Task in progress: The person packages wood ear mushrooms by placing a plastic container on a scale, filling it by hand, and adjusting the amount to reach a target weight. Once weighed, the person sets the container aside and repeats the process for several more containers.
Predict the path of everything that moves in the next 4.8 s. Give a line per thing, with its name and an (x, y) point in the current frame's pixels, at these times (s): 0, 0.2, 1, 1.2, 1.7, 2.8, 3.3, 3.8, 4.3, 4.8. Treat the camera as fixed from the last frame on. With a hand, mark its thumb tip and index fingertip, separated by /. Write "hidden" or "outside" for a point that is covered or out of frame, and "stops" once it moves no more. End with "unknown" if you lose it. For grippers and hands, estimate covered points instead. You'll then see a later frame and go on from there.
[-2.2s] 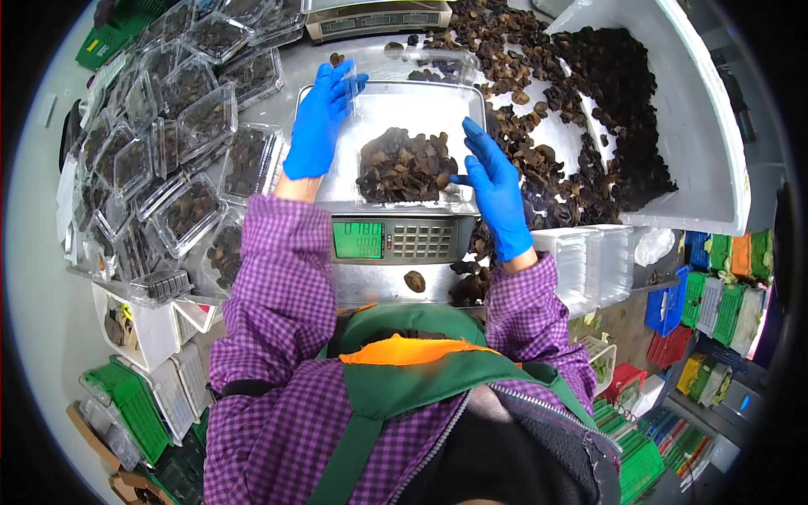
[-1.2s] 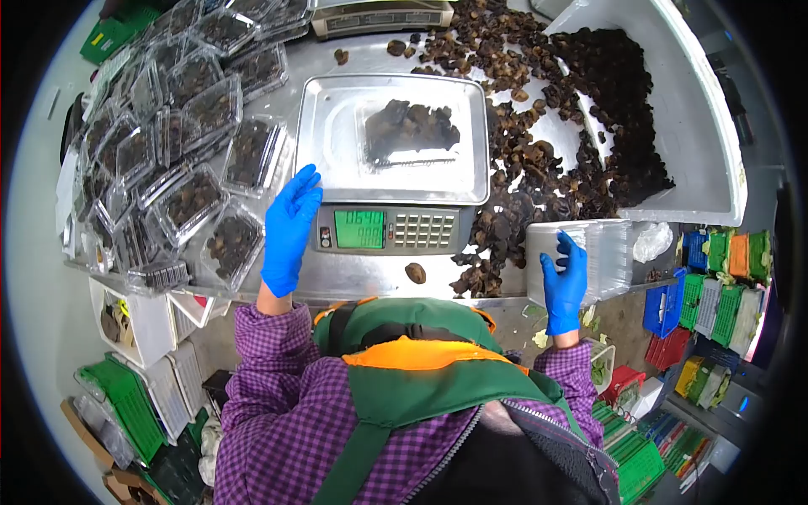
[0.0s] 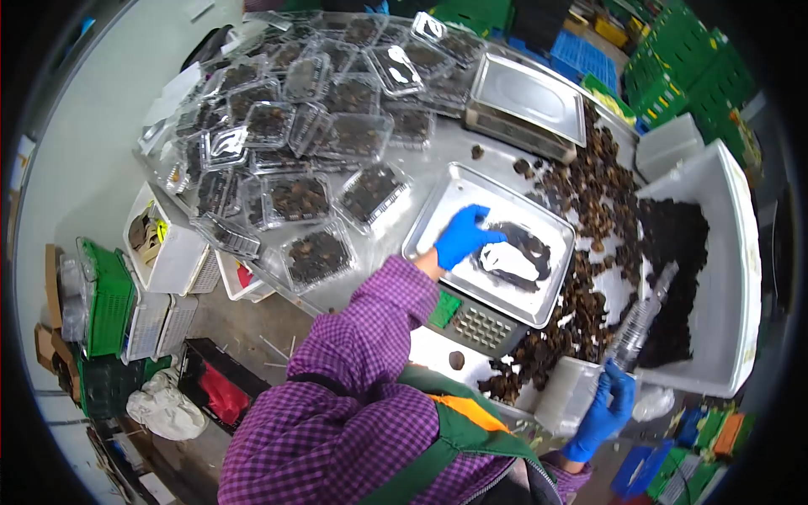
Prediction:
clear plastic clamshell container: (514, 255) (476, 202) hidden hidden hidden hidden hidden hidden hidden hidden
clear plastic clamshell container: (639, 322) (563, 237) (504, 249) (493, 246) (483, 246) (503, 239) (506, 241) (510, 247) (511, 241) (511, 241)
handful of wood ear mushrooms: hidden hidden hidden hidden (585, 286) (495, 250) (504, 253) stops
left hand: (500, 239)/(492, 220) (451, 193)/(448, 180) (464, 218)/(462, 188) (475, 238)/(479, 204) (473, 236)/(475, 205) (511, 280)/(504, 217) (511, 275)/(505, 216) (505, 275)/(500, 222) (544, 301)/(555, 269) (520, 327)/(522, 296)
right hand: (605, 376)/(608, 370) (554, 304)/(552, 282) (562, 294)/(587, 259) (652, 319)/(673, 322) (597, 290)/(600, 276) (529, 261)/(540, 219) (577, 237)/(581, 235) (626, 290)/(627, 288) (658, 451)/(664, 450) (651, 350)/(658, 335)

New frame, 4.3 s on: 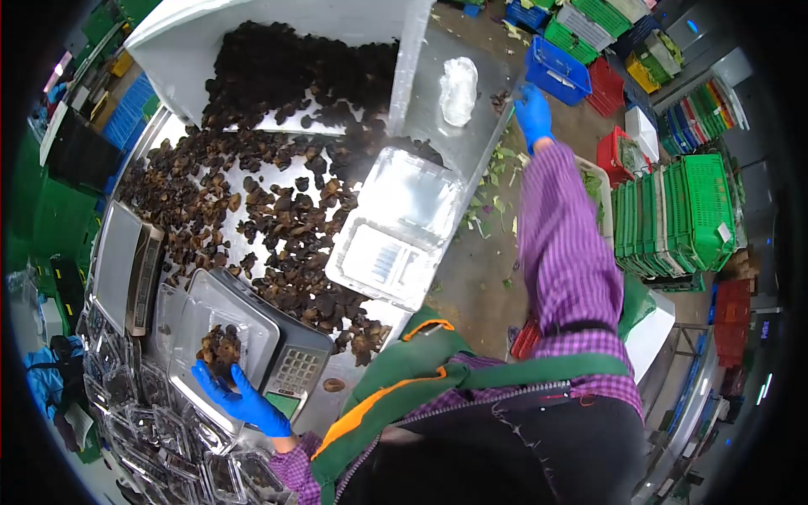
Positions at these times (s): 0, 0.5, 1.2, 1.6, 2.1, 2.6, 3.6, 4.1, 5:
handful of wood ear mushrooms: hidden hidden (263, 230) (204, 343) hidden hidden hidden hidden hidden
left hand: (229, 369)/(198, 364) (253, 398)/(221, 404) (289, 441)/(268, 449) (264, 427)/(242, 430) (248, 449)/(231, 450) (230, 445)/(215, 444) (223, 437)/(207, 436) (200, 424)/(186, 422) (201, 419)/(189, 416)
right hand: (517, 94)/(520, 83) (324, 158)/(310, 141) (270, 233)/(261, 235) (216, 342)/(208, 349) (237, 279)/(223, 275) (290, 284)/(276, 278) (267, 295)/(254, 286) (287, 288)/(276, 279) (195, 334)/(189, 328)

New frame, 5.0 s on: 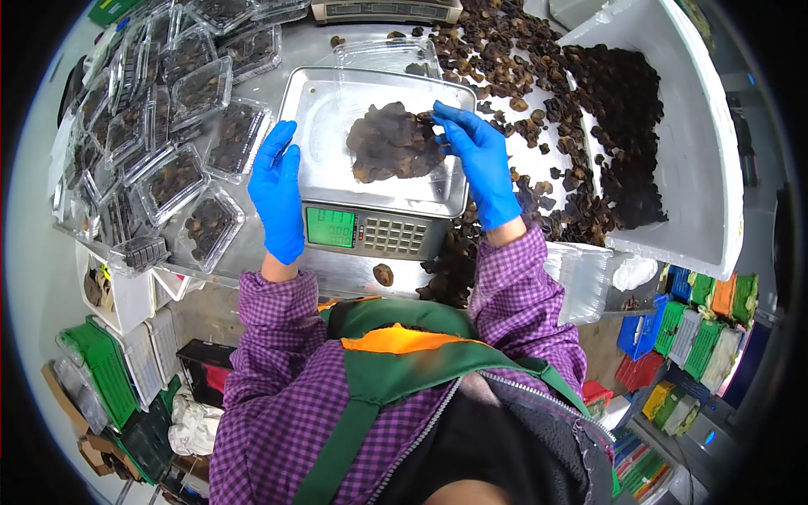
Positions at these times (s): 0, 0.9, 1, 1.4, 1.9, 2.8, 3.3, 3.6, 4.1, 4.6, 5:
clear plastic clamshell container: (394, 126) (394, 126) (394, 126) (403, 125) (400, 143) (395, 140) (398, 133) (307, 100) hidden hidden hidden
clear plastic clamshell container: hidden hidden hidden hidden hidden (553, 276) (597, 211) (485, 108) (414, 129) (389, 147) (389, 147)
left hand: (295, 150)/(286, 128) (304, 110)/(297, 90) (309, 103)/(305, 82) (331, 59)/(337, 48) (353, 180)/(340, 133) (326, 157)/(328, 128) (385, 121)/(366, 101) (280, 92)/(287, 85) (128, 56)/(131, 46) (325, 118)/(321, 97) (355, 129)/(348, 109)
right hand: (445, 125)/(438, 109) (503, 161)/(508, 150) (509, 158)/(516, 153) (514, 158)/(523, 143) (453, 171)/(450, 162) (532, 274)/(531, 271) (575, 272)/(578, 269) (445, 181)/(444, 167) (380, 197)/(372, 170) (581, 159)/(602, 143) (494, 75)/(508, 39)

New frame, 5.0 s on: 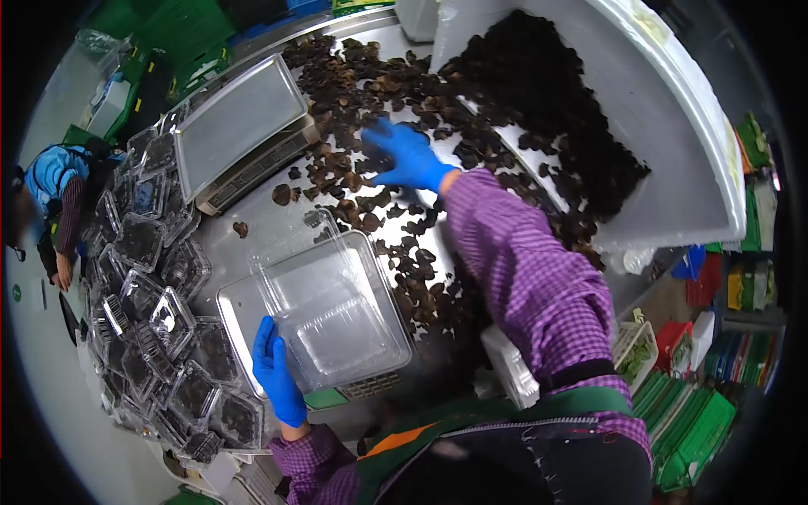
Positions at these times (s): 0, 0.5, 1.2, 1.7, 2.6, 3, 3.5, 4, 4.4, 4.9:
handful of wood ear mushrooms: hidden hidden (420, 212) (367, 291) (327, 330) (327, 330) hidden hidden hidden hidden
handful of wood ear mushrooms: hidden hidden hidden hidden (415, 264) (431, 272) (329, 347) hidden hidden hidden
left hand: (279, 342)/(266, 322) (251, 332)/(245, 315) (276, 344)/(266, 326) (308, 354)/(281, 325) (295, 355)/(275, 333) (311, 363)/(272, 342) (335, 360)/(283, 340) (278, 395)/(250, 378) (269, 400)/(246, 383) (264, 400)/(245, 384)
right hand: (375, 182)/(363, 132) (337, 116)/(329, 96) (424, 229)/(419, 210) (361, 320)/(339, 308) (431, 281)/(395, 251) (426, 291)/(420, 268) (329, 356)/(291, 325) (435, 359)/(417, 335) (373, 340)/(350, 313) (393, 309)/(391, 300)

